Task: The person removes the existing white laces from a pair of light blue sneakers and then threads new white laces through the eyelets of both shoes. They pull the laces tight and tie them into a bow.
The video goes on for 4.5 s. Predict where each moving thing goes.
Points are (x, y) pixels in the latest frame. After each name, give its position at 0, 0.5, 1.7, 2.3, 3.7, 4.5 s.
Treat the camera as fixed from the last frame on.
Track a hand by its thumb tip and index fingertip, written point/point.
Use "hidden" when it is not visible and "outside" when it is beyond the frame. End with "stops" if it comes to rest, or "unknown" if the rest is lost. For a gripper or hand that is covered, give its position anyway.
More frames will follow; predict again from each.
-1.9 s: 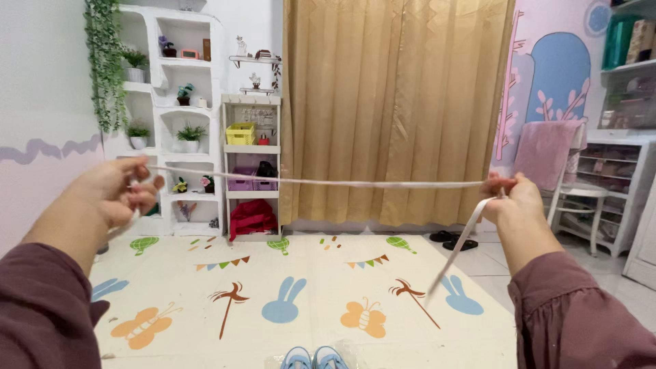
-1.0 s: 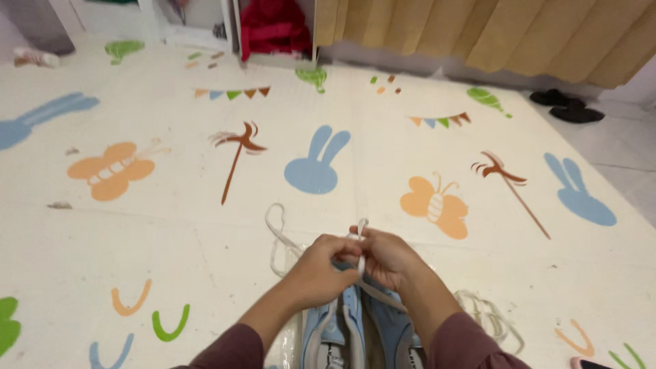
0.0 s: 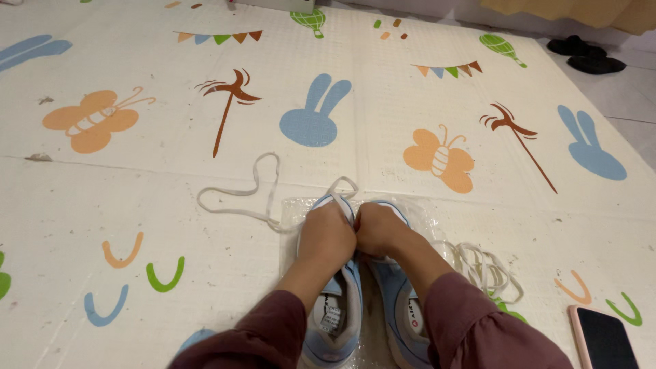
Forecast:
white shoelace: (269, 215) (269, 218) (271, 217) (269, 219) (366, 196) (275, 198)
left hand: (343, 222)/(341, 224) (367, 216)/(365, 230) (350, 246)/(342, 231) (348, 247)/(345, 232) (345, 244)/(350, 231) (280, 215)/(284, 214)
right hand: (355, 237)/(363, 230) (358, 185)/(371, 175) (350, 214)/(352, 216) (351, 221)/(352, 220) (448, 49)/(418, 76) (291, 212)/(290, 221)

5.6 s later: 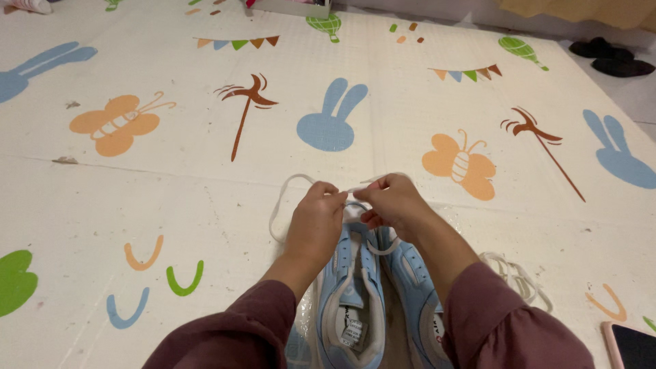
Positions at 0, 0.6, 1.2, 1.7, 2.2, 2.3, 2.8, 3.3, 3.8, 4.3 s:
left hand: (341, 204)/(347, 196) (349, 211)/(362, 190) (354, 240)/(333, 238) (356, 247)/(331, 234) (355, 252)/(335, 239) (355, 252)/(336, 239) (356, 250)/(336, 240) (352, 255)/(338, 242) (344, 238)/(329, 232) (341, 241)/(324, 234)
right hand: (357, 191)/(367, 198) (359, 205)/(355, 212) (347, 207)/(350, 211) (343, 219)/(344, 222) (346, 223)/(349, 224) (346, 223)/(348, 223) (346, 225)/(348, 227) (349, 230)/(350, 232) (344, 228)/(353, 232) (345, 225)/(351, 221)

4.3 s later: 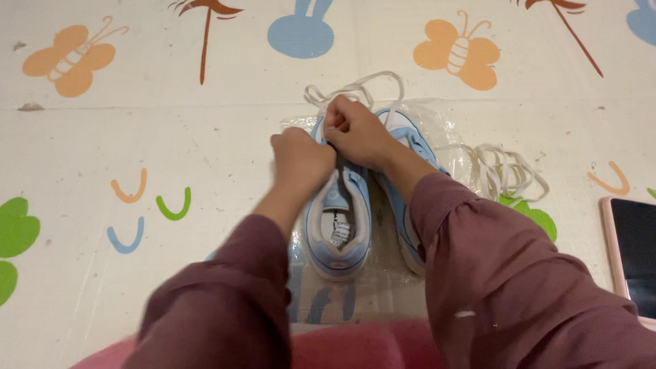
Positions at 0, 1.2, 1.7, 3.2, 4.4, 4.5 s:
white shoelace: (338, 93) (350, 177) (315, 184) outside hidden hidden
light blue sneaker: (337, 197) (322, 160) stops
left hand: (323, 151)/(305, 146) (334, 209)/(334, 207) (286, 138)/(299, 155) unknown
right hand: (326, 134)/(331, 128) (330, 136)/(330, 154) (318, 191)/(310, 184) unknown

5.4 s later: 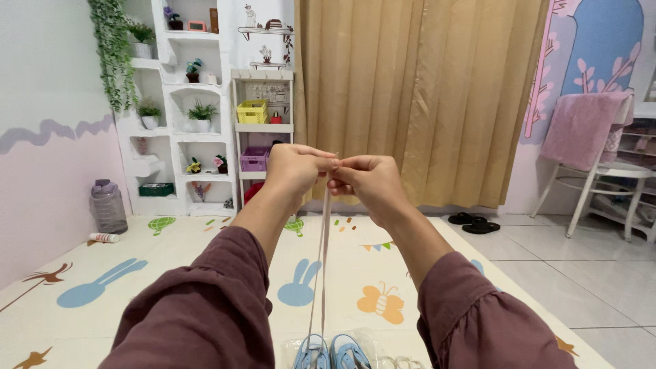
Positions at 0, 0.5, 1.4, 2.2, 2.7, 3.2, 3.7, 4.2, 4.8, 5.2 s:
white shoelace: (325, 241) (331, 243) (328, 238) (327, 243) (325, 240) (332, 217) (339, 309) (310, 360) (301, 368) outside
light blue sneaker: (312, 355) (312, 355) (312, 355) (312, 355) (312, 355) (310, 359) outside outside outside outside
left hand: (335, 162)/(334, 158) (335, 167)/(334, 163) (334, 176)/(333, 177) (333, 154)/(328, 146) (339, 194)/(334, 172) (322, 293)/(319, 317) (302, 288)/(281, 265) outside/(292, 360) outside/(289, 368) outside/(284, 366)
right hand: (335, 165)/(329, 169) (334, 169)/(333, 178) (339, 165)/(335, 168) (336, 160)/(333, 166) (335, 161)/(339, 162) (343, 138)/(344, 140) (403, 239)/(410, 242) (311, 363)/outside outside outside

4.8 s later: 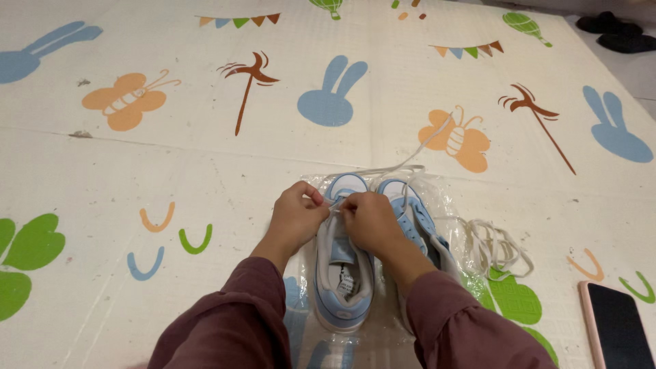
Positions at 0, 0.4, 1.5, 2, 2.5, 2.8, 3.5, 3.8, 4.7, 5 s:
white shoelace: (336, 205) (330, 206) (324, 205) (332, 208) (309, 215) (329, 206) (328, 205) (350, 212) (346, 207) (339, 187)
left hand: (327, 212)/(320, 204) (325, 211)/(313, 200) (295, 200)/(274, 194) (313, 206)/(313, 196) (242, 218)/(244, 215) (323, 215)/(319, 204) (317, 213)/(314, 196) (333, 216)/(337, 207) (343, 202)/(324, 202) (349, 132)/(350, 145)
right hand: (346, 211)/(345, 207) (339, 209)/(342, 212) (347, 219)/(369, 191) (350, 218)/(384, 206) (364, 215)/(384, 204) (361, 214)/(379, 205) (360, 215)/(372, 209) (361, 224)/(358, 212) (359, 223)/(369, 205) (358, 219)/(371, 204)

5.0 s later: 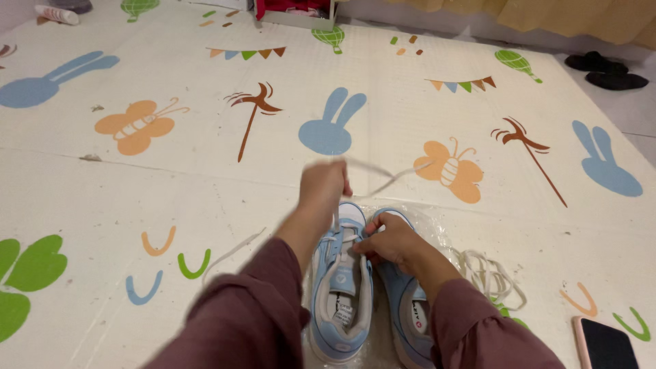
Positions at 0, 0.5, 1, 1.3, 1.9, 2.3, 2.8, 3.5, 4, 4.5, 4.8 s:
white shoelace: (337, 215) (340, 158) (353, 236) (348, 238) (321, 226) (316, 226) (292, 247) (291, 246) (290, 246) (289, 250) (363, 245)
left hand: (348, 163)/(348, 175) outside (341, 228)/(339, 213) (335, 248)/(338, 236) (315, 258)/(312, 260) (302, 233)/(297, 236) (361, 244)/(352, 236) (345, 250)/(349, 241) (350, 239)/(350, 239) (351, 241)/(348, 241) (341, 247)/(339, 233)
right hand: (355, 247)/(368, 232) (354, 246)/(366, 234) (360, 245)/(363, 236) (359, 247)/(364, 236) (360, 247)/(366, 238) (360, 247)/(366, 238) (368, 244)/(366, 236) (366, 245)/(364, 237) (366, 244)/(365, 236) (377, 234)/(377, 234) (491, 216)/(488, 198)

